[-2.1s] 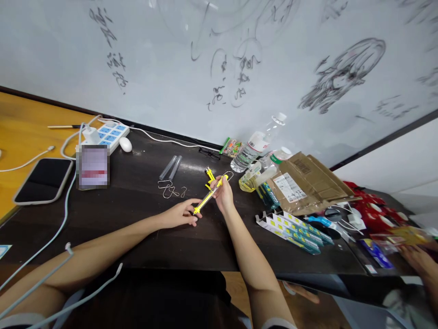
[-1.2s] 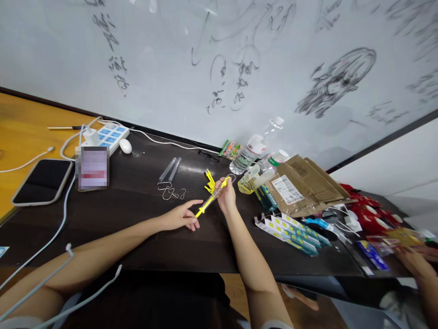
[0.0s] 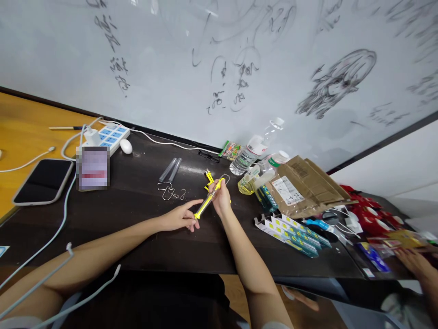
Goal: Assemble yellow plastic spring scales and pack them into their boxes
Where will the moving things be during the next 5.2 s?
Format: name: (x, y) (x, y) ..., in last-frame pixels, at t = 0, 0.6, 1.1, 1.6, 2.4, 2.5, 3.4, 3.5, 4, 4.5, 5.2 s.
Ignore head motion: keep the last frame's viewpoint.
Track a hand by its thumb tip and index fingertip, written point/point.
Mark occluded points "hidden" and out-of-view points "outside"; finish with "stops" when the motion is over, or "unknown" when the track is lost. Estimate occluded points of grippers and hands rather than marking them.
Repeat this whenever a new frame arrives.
assembled yellow spring scale: (209, 199) (208, 200) (209, 201) (209, 201) (204, 198) (201, 199) (195, 207) (195, 208) (197, 216) (182, 200) (181, 199)
teal and white scale box: (286, 239) (286, 239) (286, 239) (286, 239) (286, 239) (286, 239) (281, 234) (280, 233) (274, 240) (206, 213) (222, 221)
left hand: (197, 222)/(203, 202) (198, 222)/(202, 206) (200, 226)/(202, 210) (200, 227)/(200, 218) (199, 214)/(194, 212) (199, 215)/(195, 209) (195, 211)/(200, 201) (195, 214)/(201, 204) (197, 221)/(204, 212) (188, 199)/(192, 192) (189, 196)/(190, 192)
right hand: (226, 178)/(217, 182) (224, 178)/(214, 183) (233, 179)/(214, 183) (226, 179)/(218, 178) (218, 183)/(208, 181) (210, 184)/(200, 186) (282, 231)/(282, 227) (275, 235)/(276, 229) (262, 234)/(263, 228) (200, 214)/(193, 195) (195, 201)/(201, 194)

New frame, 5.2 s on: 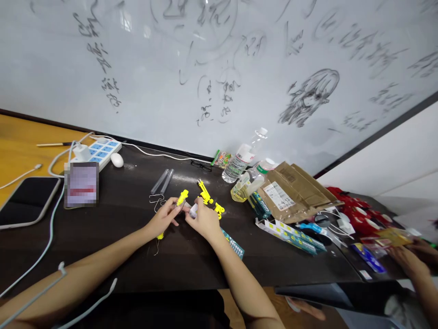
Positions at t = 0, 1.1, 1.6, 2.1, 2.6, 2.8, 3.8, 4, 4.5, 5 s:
assembled yellow spring scale: (174, 211) (163, 230) (173, 220) (185, 201) (184, 208) (185, 211) (189, 209) (190, 208) (213, 210) hidden
teal and white scale box: (216, 231) (211, 233) (212, 233) (223, 227) (218, 229) (217, 229) (218, 229) (216, 227) (206, 225) (208, 221)
left hand: (181, 208)/(184, 203) (182, 225)/(177, 227) (174, 205)/(169, 208) (169, 191)/(169, 195) (178, 201)/(170, 205) (182, 206)/(176, 208) (181, 206)/(183, 211) (181, 201)/(183, 199) (213, 204)/(214, 205) (212, 199)/(212, 197)
right hand: (188, 212)/(195, 205) (183, 233)/(184, 222) (185, 227)/(183, 221) (200, 212)/(197, 208) (193, 220)/(192, 211) (191, 222)/(190, 211) (193, 219)/(193, 209) (191, 218)/(192, 203) (198, 213)/(217, 202) (199, 216)/(209, 201)

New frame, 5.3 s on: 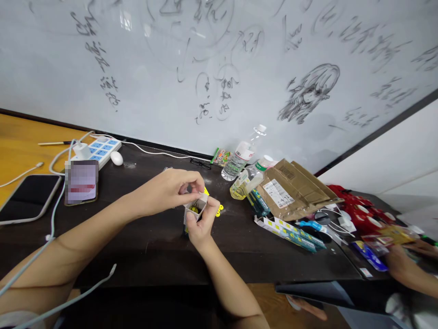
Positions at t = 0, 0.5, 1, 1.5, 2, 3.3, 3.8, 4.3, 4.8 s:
teal and white scale box: (194, 212) (194, 203) (176, 198) (174, 205) (173, 205) (182, 242) stops
left hand: (201, 196)/(199, 195) (192, 193)/(196, 176) (169, 187)/(154, 171) (169, 189)/(154, 175) (170, 190)/(155, 174) (187, 218)/(188, 196) (188, 218)/(185, 193) (189, 219)/(188, 195) (188, 221)/(188, 195)
right hand: (191, 214)/(201, 198) (189, 205)/(201, 193) (178, 219)/(183, 202) (185, 241)/(181, 201) (181, 240)/(177, 202) (195, 201)/(193, 202) (194, 198)/(193, 197) (194, 199)/(192, 198) (193, 200)/(190, 200)

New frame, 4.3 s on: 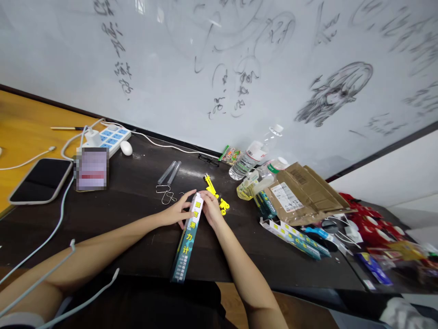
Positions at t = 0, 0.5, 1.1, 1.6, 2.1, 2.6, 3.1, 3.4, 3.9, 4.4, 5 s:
teal and white scale box: (188, 238) (187, 238) (186, 239) (189, 229) (180, 192) (178, 192) (174, 192) (179, 189) (291, 174) (290, 202) (274, 203)
left hand: (195, 215)/(195, 190) (195, 216)/(196, 190) (194, 213)/(194, 190) (192, 204)/(191, 185) (168, 176)/(159, 166) (170, 176)/(159, 161) (173, 177)/(158, 158) (176, 180)/(161, 163) (192, 207)/(195, 187) (192, 206)/(196, 191) (192, 207)/(197, 194)
right hand: (201, 195)/(200, 194) (200, 196)/(198, 196) (203, 195)/(197, 194) (204, 195)/(200, 188) (201, 222)/(192, 199) (195, 223)/(193, 206) (184, 221)/(189, 209) (185, 215)/(184, 208) (259, 202)/(257, 197) (293, 212)/(289, 213) (282, 201)/(284, 204)

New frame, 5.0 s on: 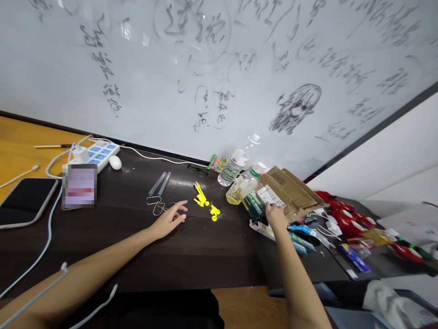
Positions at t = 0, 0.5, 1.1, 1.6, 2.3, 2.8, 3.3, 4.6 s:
yellow plastic rod: hidden hidden hidden hidden (202, 196) (188, 210) (186, 210) (191, 233)
yellow plastic rod with spring: (199, 190) (199, 190) (199, 190) (199, 190) (197, 189) (194, 199) stops
left hand: (184, 215)/(188, 202) (183, 215)/(188, 207) (172, 206)/(177, 207) (175, 210)/(179, 212) (174, 209)/(179, 211) (177, 213)/(187, 206) (178, 214)/(185, 208) (186, 233)/(192, 231)
right hand: (268, 203)/(270, 206) (196, 201)/(191, 199) (193, 204)/(192, 197) (205, 200)/(203, 200) (203, 197)/(203, 196) (186, 209)/(185, 209) (183, 212)/(185, 213) (182, 215)/(176, 208)

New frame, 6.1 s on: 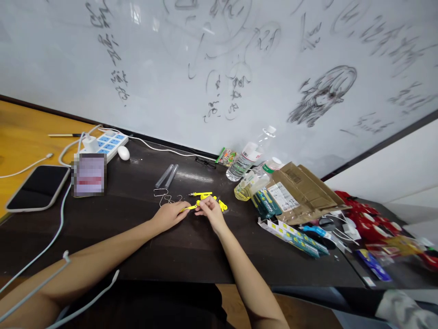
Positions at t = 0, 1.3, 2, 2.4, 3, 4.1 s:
right hand: (200, 202)/(202, 205) (197, 210)/(198, 205) (200, 205)/(201, 205) (192, 207)/(194, 209) (191, 213)/(192, 206) (202, 206)/(204, 206)

